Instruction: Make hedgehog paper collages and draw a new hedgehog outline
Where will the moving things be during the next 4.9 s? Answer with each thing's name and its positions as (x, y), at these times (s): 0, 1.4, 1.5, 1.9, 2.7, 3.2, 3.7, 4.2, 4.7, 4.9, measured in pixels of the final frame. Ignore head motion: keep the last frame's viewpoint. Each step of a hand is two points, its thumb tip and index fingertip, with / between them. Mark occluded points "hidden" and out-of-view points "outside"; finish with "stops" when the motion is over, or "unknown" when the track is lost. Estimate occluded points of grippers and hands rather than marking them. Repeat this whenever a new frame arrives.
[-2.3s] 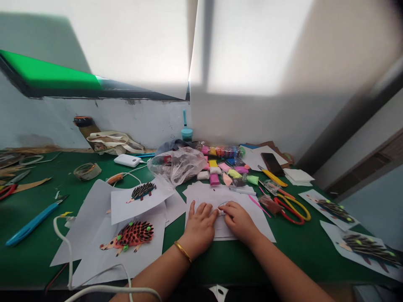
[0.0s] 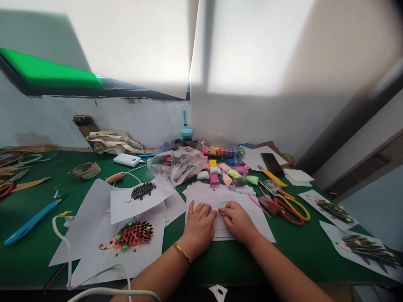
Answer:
right hand: (227, 215)/(216, 211) (228, 216)/(216, 211) (228, 216)/(216, 210) (228, 215)/(216, 209) (227, 217)/(219, 220) (226, 217)/(217, 218) (223, 221)/(212, 216) (223, 220)/(212, 217) (227, 216)/(215, 207) (227, 216)/(215, 207)

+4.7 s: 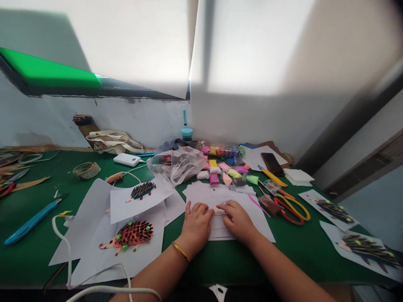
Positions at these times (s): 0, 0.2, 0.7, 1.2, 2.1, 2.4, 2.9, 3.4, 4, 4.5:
right hand: (227, 215)/(215, 207) (227, 215)/(215, 207) (227, 215)/(216, 207) (226, 214)/(217, 203) (226, 214)/(217, 203) (227, 215)/(215, 208) (224, 221)/(212, 214) (224, 222)/(210, 214) (224, 223)/(212, 218) (227, 217)/(215, 212)

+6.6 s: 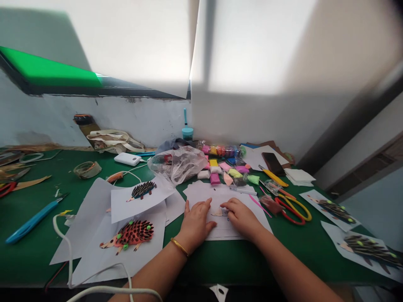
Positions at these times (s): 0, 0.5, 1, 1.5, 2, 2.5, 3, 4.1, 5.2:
left hand: (213, 221)/(212, 201) (214, 222)/(211, 201) (214, 222)/(211, 201) (213, 222)/(212, 201) (214, 221)/(212, 201) (213, 221)/(212, 201) (213, 220)/(212, 201) (214, 222)/(214, 212) (215, 224)/(215, 212)
right hand: (230, 212)/(220, 207) (226, 213)/(216, 211) (227, 215)/(216, 212) (226, 222)/(214, 218) (226, 222)/(212, 214) (225, 223)/(212, 216) (224, 223)/(211, 217) (225, 223)/(213, 219) (226, 220)/(214, 214)

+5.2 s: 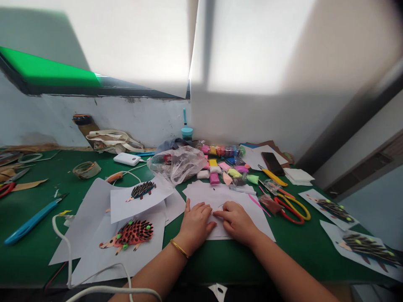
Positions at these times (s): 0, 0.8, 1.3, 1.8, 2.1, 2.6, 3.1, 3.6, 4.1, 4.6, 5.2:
left hand: (214, 223)/(215, 211) (214, 222)/(214, 209) (214, 223)/(213, 209) (214, 223)/(213, 209) (214, 223)/(216, 212) (214, 223)/(216, 216) (213, 223)/(217, 212) (214, 223)/(216, 216) (214, 223)/(215, 211) (214, 222)/(215, 210) (210, 218)/(211, 201)
right hand: (225, 220)/(213, 214) (225, 221)/(212, 215) (225, 221)/(214, 217) (225, 220)/(213, 214) (226, 218)/(215, 212) (228, 216)/(217, 209) (228, 217)/(217, 213) (227, 218)/(217, 216) (226, 221)/(214, 217) (225, 222)/(213, 219) (232, 212)/(221, 205)

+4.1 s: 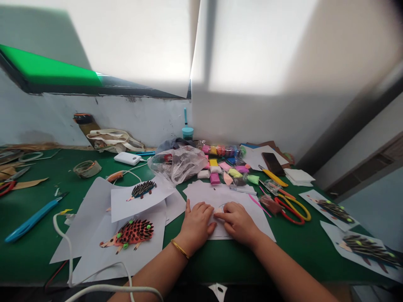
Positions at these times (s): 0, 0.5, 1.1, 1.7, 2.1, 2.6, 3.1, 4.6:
left hand: (214, 223)/(216, 211) (214, 222)/(216, 209) (210, 218)/(212, 200) (207, 209)/(206, 209) (212, 206)/(211, 206) (211, 207)/(210, 206) (209, 200)/(210, 198) (213, 200)/(214, 201)
right hand: (226, 220)/(214, 217) (225, 222)/(214, 218) (232, 212)/(221, 205) (231, 208)/(223, 202) (230, 209)/(222, 203) (230, 209)/(222, 204) (228, 203)/(222, 200) (213, 198)/(215, 203)

